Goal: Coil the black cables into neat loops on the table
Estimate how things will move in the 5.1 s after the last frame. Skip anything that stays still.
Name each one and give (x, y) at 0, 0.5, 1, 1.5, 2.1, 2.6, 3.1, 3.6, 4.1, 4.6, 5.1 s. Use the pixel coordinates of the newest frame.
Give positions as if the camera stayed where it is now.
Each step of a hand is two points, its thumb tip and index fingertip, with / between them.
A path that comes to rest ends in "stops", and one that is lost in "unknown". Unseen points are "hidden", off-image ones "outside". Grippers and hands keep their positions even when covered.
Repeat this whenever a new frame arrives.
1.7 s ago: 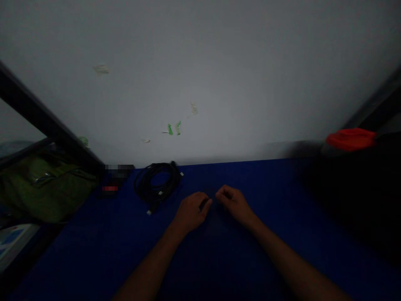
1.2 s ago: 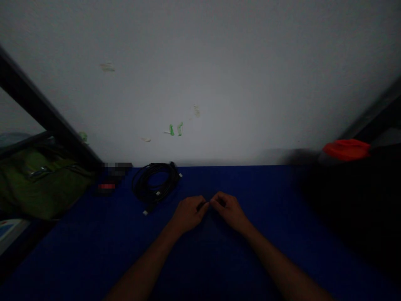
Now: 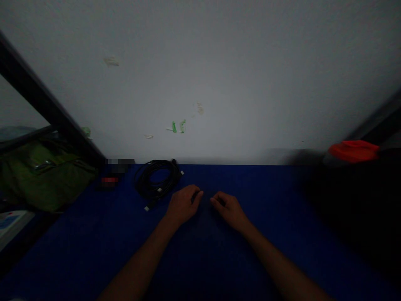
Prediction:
coiled black cable: (156, 181) (156, 179) (157, 176) (187, 179) (195, 188) stops
left hand: (200, 192)/(200, 195) (175, 187)/(171, 184) (173, 179)/(170, 180) (199, 191)/(197, 187) (209, 201)/(210, 198) (210, 197)/(208, 206) (209, 195)/(205, 204) stops
right hand: (211, 198)/(214, 205) (211, 198)/(213, 206) (211, 198)/(214, 206) (210, 199)/(206, 194) (210, 196)/(210, 202) (212, 200)/(214, 204) (212, 201)/(215, 205) (213, 196)/(214, 204) (210, 200)/(210, 204) stops

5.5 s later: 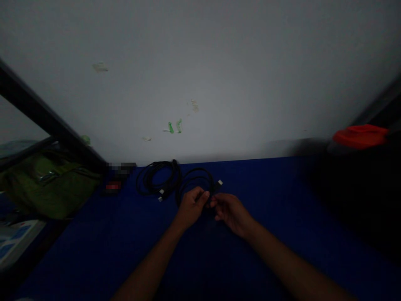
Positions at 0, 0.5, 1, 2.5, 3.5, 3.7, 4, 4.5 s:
coiled black cable: (196, 186) (196, 187) (196, 187) (197, 187) (198, 181) (211, 178) (216, 180) (241, 175)
left hand: (209, 192)/(206, 201) (209, 192)/(206, 201) (210, 192)/(205, 203) (208, 191)/(208, 206) (200, 189)/(194, 203) (197, 191)/(200, 201) (205, 189)/(207, 192) (214, 197)/(211, 204)
right hand: (214, 194)/(213, 199) (212, 197)/(209, 200) (211, 197)/(210, 202) (210, 203)/(210, 206) (212, 203)/(212, 196) (196, 224)/(196, 204) (206, 216)/(207, 211) (227, 189)/(233, 191)

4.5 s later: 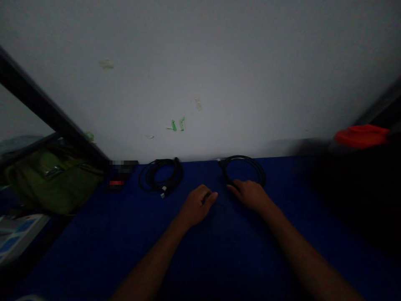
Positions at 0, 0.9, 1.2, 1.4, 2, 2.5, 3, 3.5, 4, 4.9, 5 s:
coiled black cable: (160, 175) (160, 175) (160, 175) (160, 175) (160, 174) (161, 173) (194, 176) (200, 184) stops
left hand: (217, 194)/(214, 201) (217, 196)/(211, 204) (216, 195)/(211, 204) (216, 195)/(211, 204) (171, 177)/(169, 177) (169, 176)/(170, 177) (203, 185)/(204, 183) (211, 191)/(212, 191) stops
right hand: (229, 187)/(234, 189) (227, 183)/(228, 183) (217, 197)/(215, 200) (217, 197)/(216, 200) (214, 197)/(215, 201) (214, 198)/(214, 200) (216, 192)/(214, 185) (215, 192)/(216, 194) (217, 197)/(216, 199) stops

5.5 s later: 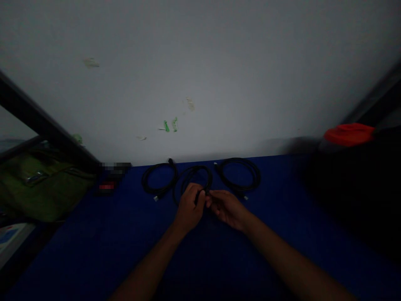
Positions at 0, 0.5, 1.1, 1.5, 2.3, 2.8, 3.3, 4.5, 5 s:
left hand: (204, 191)/(207, 193) (205, 192)/(207, 195) (205, 191)/(203, 199) (207, 192)/(207, 190) (212, 196)/(208, 196) (212, 199)/(205, 208) (203, 191)/(200, 200) (209, 215)/(202, 206) (209, 196)/(208, 205)
right hand: (209, 190)/(207, 199) (207, 197)/(211, 201) (208, 198)/(209, 201) (210, 196)/(210, 199) (222, 182)/(220, 185) (235, 173)/(233, 177) (210, 200)/(212, 203) (212, 188)/(214, 194) (207, 195)/(212, 198)

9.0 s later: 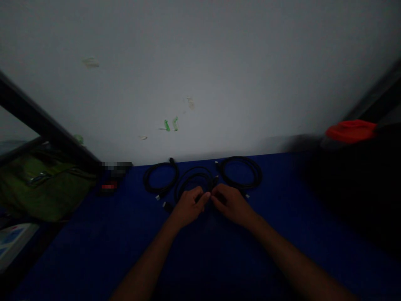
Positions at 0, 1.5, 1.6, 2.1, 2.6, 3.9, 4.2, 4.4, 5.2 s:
coiled black cable: (194, 186) (182, 172) (185, 173) (205, 180) (227, 170) (238, 170) stops
coiled black cable: (161, 178) (161, 178) (161, 178) (161, 178) (161, 178) (161, 178) (161, 177) (161, 177) (198, 182)
left hand: (210, 193)/(203, 203) (178, 177)/(175, 194) (177, 176)/(173, 195) (191, 181)/(181, 202) (200, 181)/(203, 191) (178, 184)/(171, 179) (171, 186)/(169, 184) (171, 185)/(170, 183) (209, 194)/(210, 193)
right hand: (212, 196)/(214, 200) (207, 216)/(211, 216) (205, 214)/(207, 207) (197, 216)/(204, 213) (212, 191)/(222, 194) (222, 182)/(222, 177) (218, 186)/(218, 187) (217, 187)/(217, 188) (213, 187)/(212, 197)

